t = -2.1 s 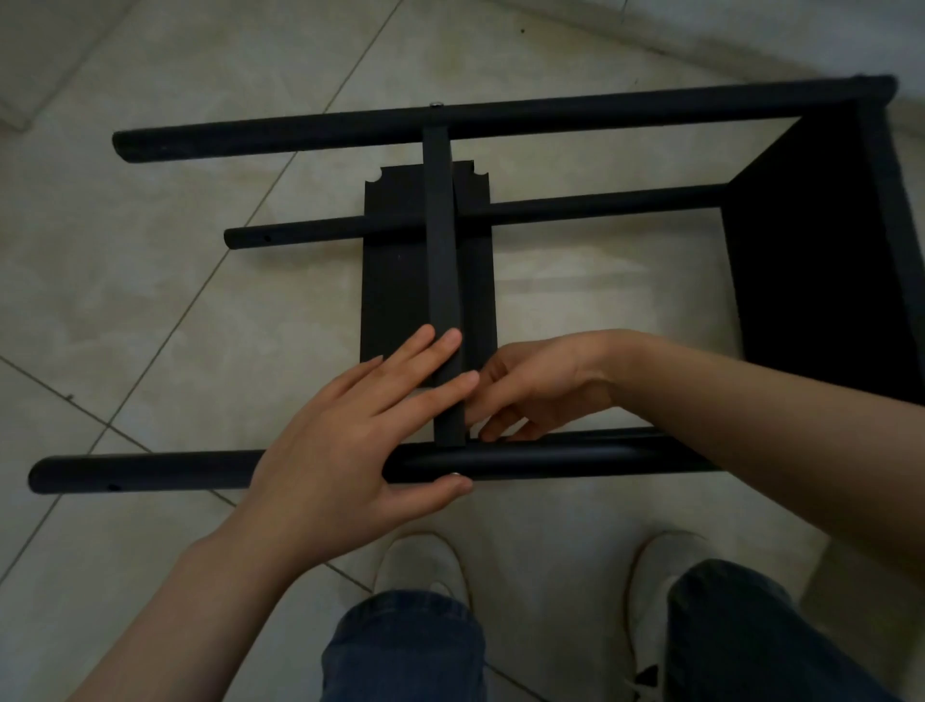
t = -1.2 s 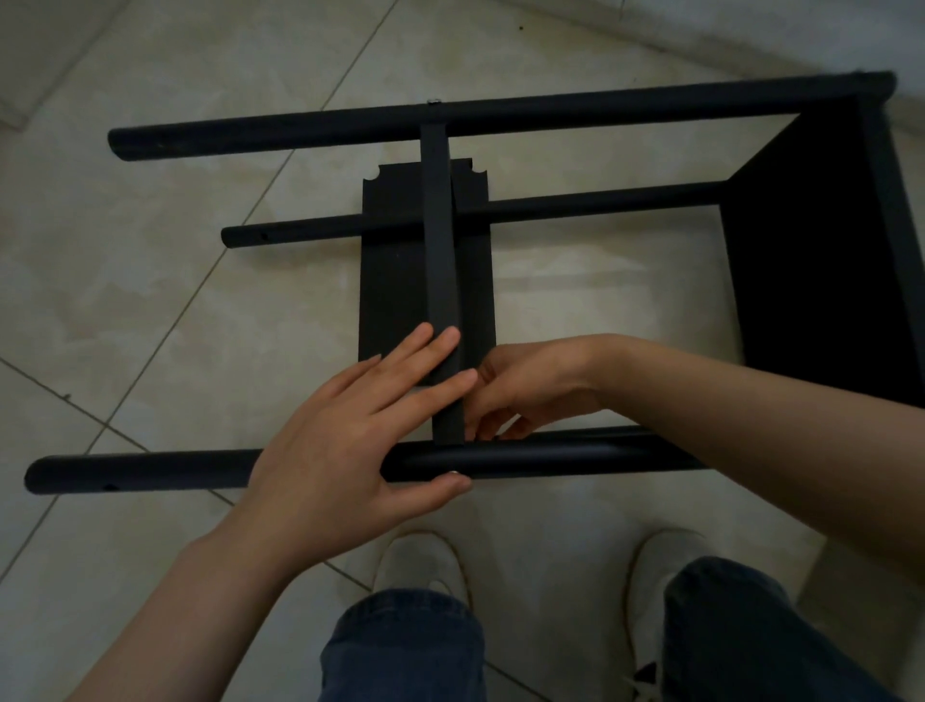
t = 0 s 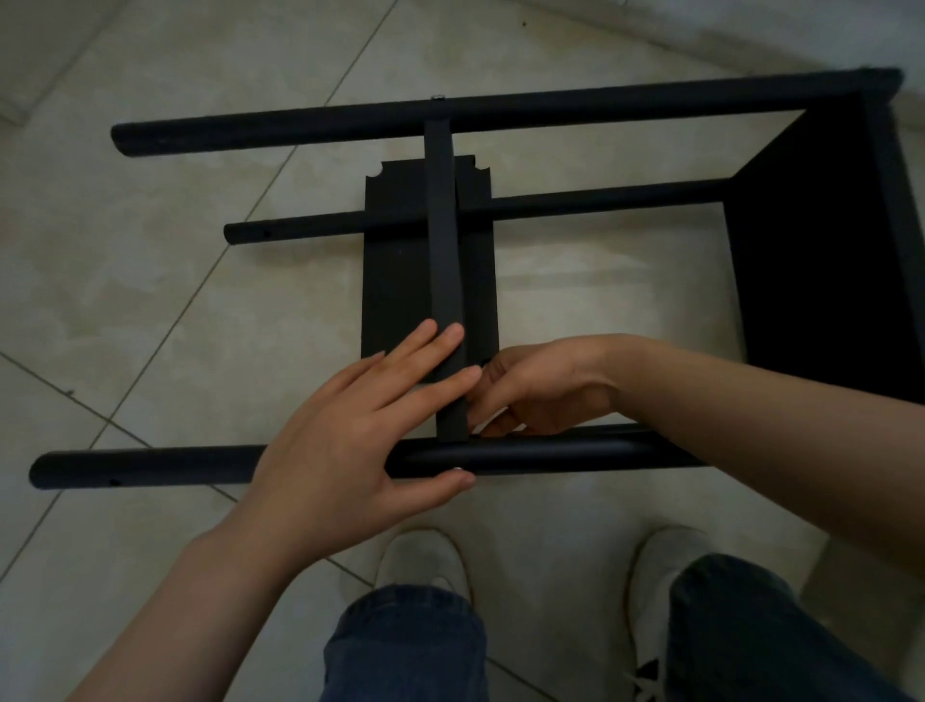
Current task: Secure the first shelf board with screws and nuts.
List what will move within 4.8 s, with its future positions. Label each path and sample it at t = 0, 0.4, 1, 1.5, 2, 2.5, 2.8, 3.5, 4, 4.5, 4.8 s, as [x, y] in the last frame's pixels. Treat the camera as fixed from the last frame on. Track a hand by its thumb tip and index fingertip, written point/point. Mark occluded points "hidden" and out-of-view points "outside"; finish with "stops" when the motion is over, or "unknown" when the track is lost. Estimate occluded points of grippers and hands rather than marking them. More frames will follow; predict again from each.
black metal rack frame: [447, 275] [445, 275] [446, 276] [445, 285] [446, 292] [448, 292] [462, 290] [533, 71] hidden hidden hidden
left hand: [470, 472]/[474, 365] [470, 472]/[474, 364] [469, 473]/[470, 365] [444, 467]/[448, 423] [342, 466]/[360, 483] [321, 438]/[338, 431] [319, 412]/[334, 397] unknown
right hand: [460, 429]/[452, 438] [459, 428]/[456, 438] [464, 420]/[458, 434] [488, 458]/[465, 434] [496, 459]/[466, 435] [523, 449]/[496, 425] [553, 432]/[516, 420] [724, 332]/[664, 289] unknown

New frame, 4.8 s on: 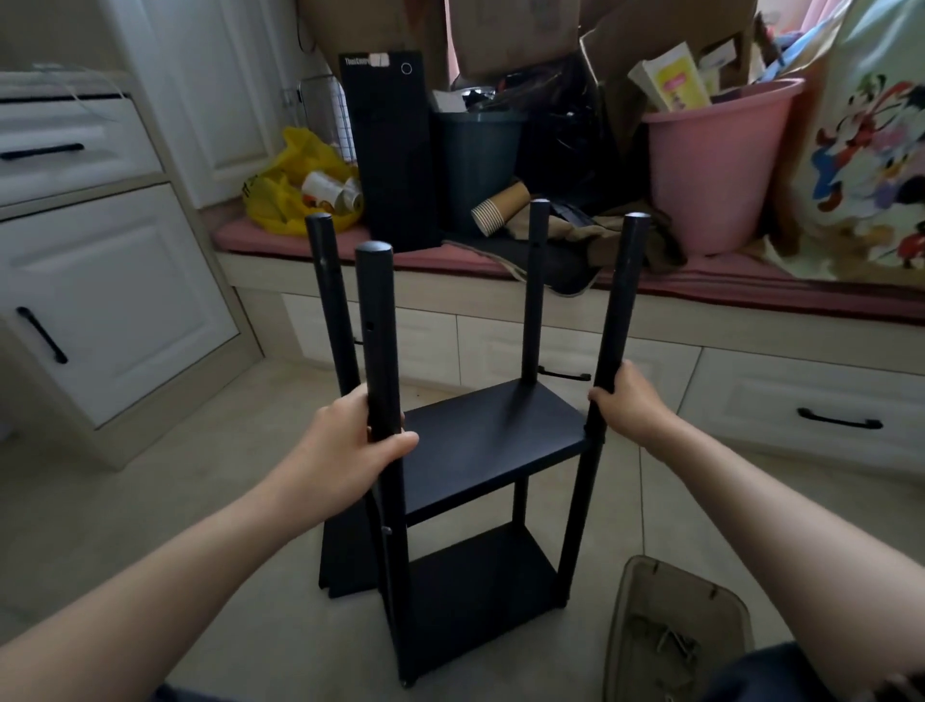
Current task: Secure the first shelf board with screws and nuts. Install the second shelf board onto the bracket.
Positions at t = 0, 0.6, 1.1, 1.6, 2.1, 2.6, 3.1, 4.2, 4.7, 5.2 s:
black metal rack frame: [477, 449] [501, 443] [533, 450] [566, 450] [554, 447] [560, 452] stops
black notched shelf board: [348, 543] [348, 543] [348, 543] [348, 543] [348, 543] [348, 543] [348, 543] [355, 517] [362, 521] [353, 517]
left hand: [414, 430]/[401, 424] [432, 374]/[429, 348] [454, 375]/[450, 350] [488, 391]/[479, 365] [459, 403]/[449, 373] [450, 411]/[451, 386] [373, 451]/[374, 456] [320, 567]/[311, 554] [341, 570]/[332, 563] [317, 554]/[311, 560]
right hand: [594, 388]/[602, 378] [644, 413]/[657, 400] [680, 439]/[695, 407] [720, 444]/[736, 416] [686, 452]/[704, 429] [707, 460]/[720, 461] [572, 512]/[576, 499] [379, 555]/[395, 555] [377, 577]/[404, 568] [378, 547]/[393, 551]

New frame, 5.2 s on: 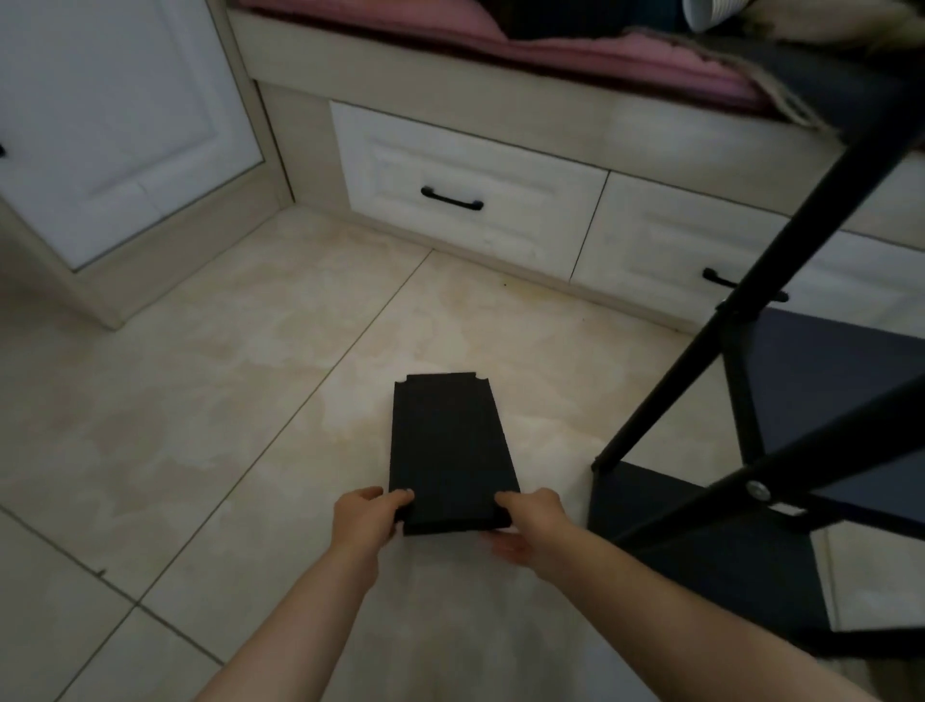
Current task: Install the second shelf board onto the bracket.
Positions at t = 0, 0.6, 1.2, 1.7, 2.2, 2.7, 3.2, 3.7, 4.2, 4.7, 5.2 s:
black notched shelf board: [451, 449] [429, 412] [673, 407] outside hidden hidden hidden outside outside outside outside
left hand: [408, 498]/[394, 499] [369, 453]/[370, 455] [288, 226]/[385, 324] unknown
right hand: [494, 500]/[508, 505] [492, 462]/[490, 468] unknown

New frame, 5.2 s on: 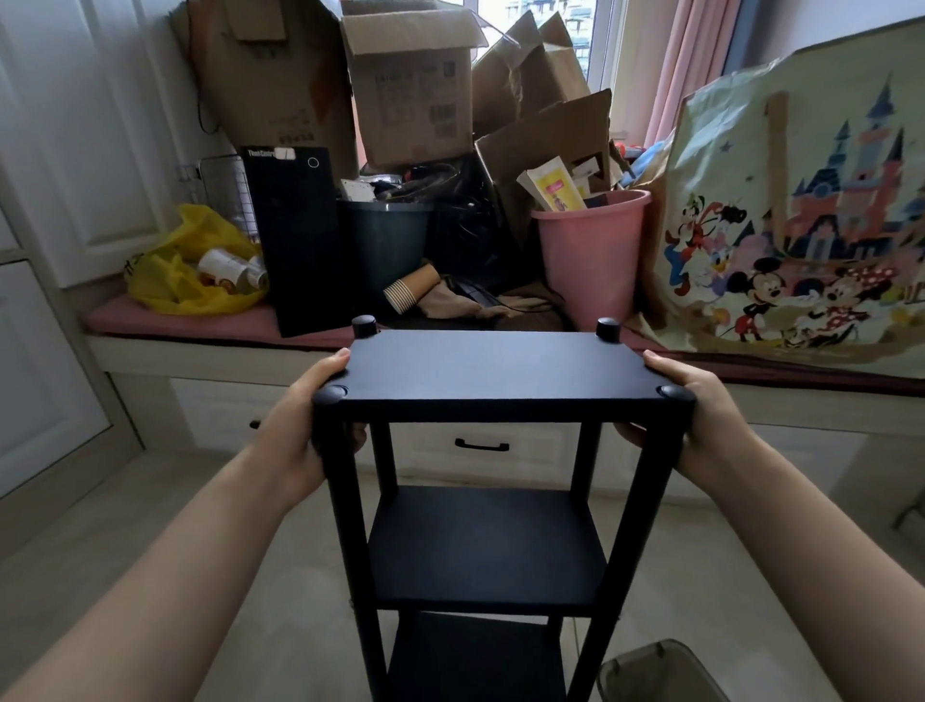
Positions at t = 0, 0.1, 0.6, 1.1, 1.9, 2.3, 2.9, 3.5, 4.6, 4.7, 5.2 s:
black metal rack frame: [486, 547] [486, 547] [486, 547] [486, 547] [462, 557] [456, 552] [459, 556] [458, 555] [465, 542] [471, 541] [478, 541]
black notched shelf board: [496, 369] [493, 371] [494, 395] [491, 413] [465, 421] [458, 417] [460, 420] [457, 415] [451, 396] [452, 394] [459, 392]
left hand: [357, 351]/[373, 369] [356, 358]/[367, 375] [356, 394]/[361, 401] [359, 413]/[358, 425] [352, 402]/[377, 417] [348, 425]/[365, 427] [342, 410]/[359, 415] [327, 397]/[351, 413] [462, 412]/[475, 413] [473, 416]/[481, 411] [475, 410]/[483, 409]
right hand: [636, 353]/[620, 361] [633, 360]/[618, 368] [632, 396]/[619, 401] [629, 416]/[618, 417] [602, 397]/[591, 403] [593, 385]/[585, 400] [587, 393]/[584, 409] [586, 389]/[576, 396] [551, 419]/[542, 427] [553, 413]/[532, 416] [581, 457]/[547, 459]

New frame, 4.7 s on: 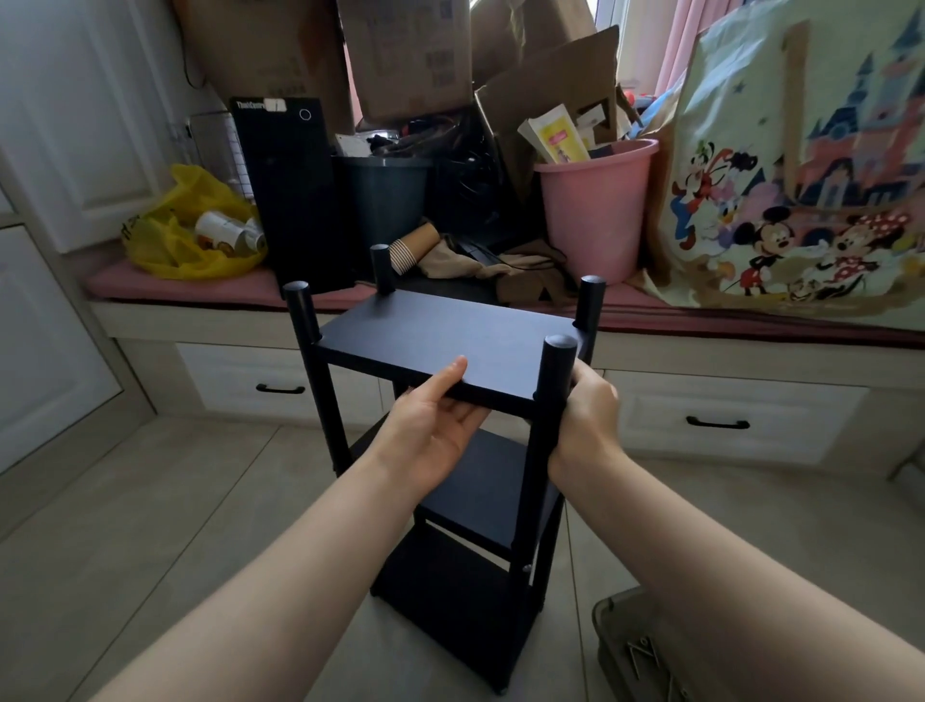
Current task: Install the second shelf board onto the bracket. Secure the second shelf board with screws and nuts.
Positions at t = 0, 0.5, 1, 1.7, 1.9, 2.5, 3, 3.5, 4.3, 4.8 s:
black metal rack frame: [470, 485] [479, 485] [478, 491] [476, 486] [478, 493] [483, 495] [485, 499] [485, 502] [488, 490] [487, 488]
black notched shelf board: [449, 343] [455, 340] [456, 343] [454, 341] [453, 343] [464, 356] [462, 358] [460, 356] [467, 360] [469, 359]
translucent plastic hardware box: [643, 651] [643, 651] [643, 651] [643, 651] [643, 651] [643, 651] [668, 687] outside outside outside
left hand: [469, 363]/[478, 359] [472, 358]/[480, 357] [463, 365]/[477, 359] [449, 359]/[469, 354] [448, 360]/[469, 352] [447, 368]/[470, 364] [447, 369]/[472, 367] [445, 371]/[460, 363] stops
right hand: [550, 361]/[529, 366] [576, 402]/[543, 404] [544, 447]/[521, 434] [534, 449]/[524, 445] [565, 477]/[562, 491] [623, 660]/[635, 663] outside/[592, 681] outside/[528, 698] outside/[516, 680] outside/[529, 682]

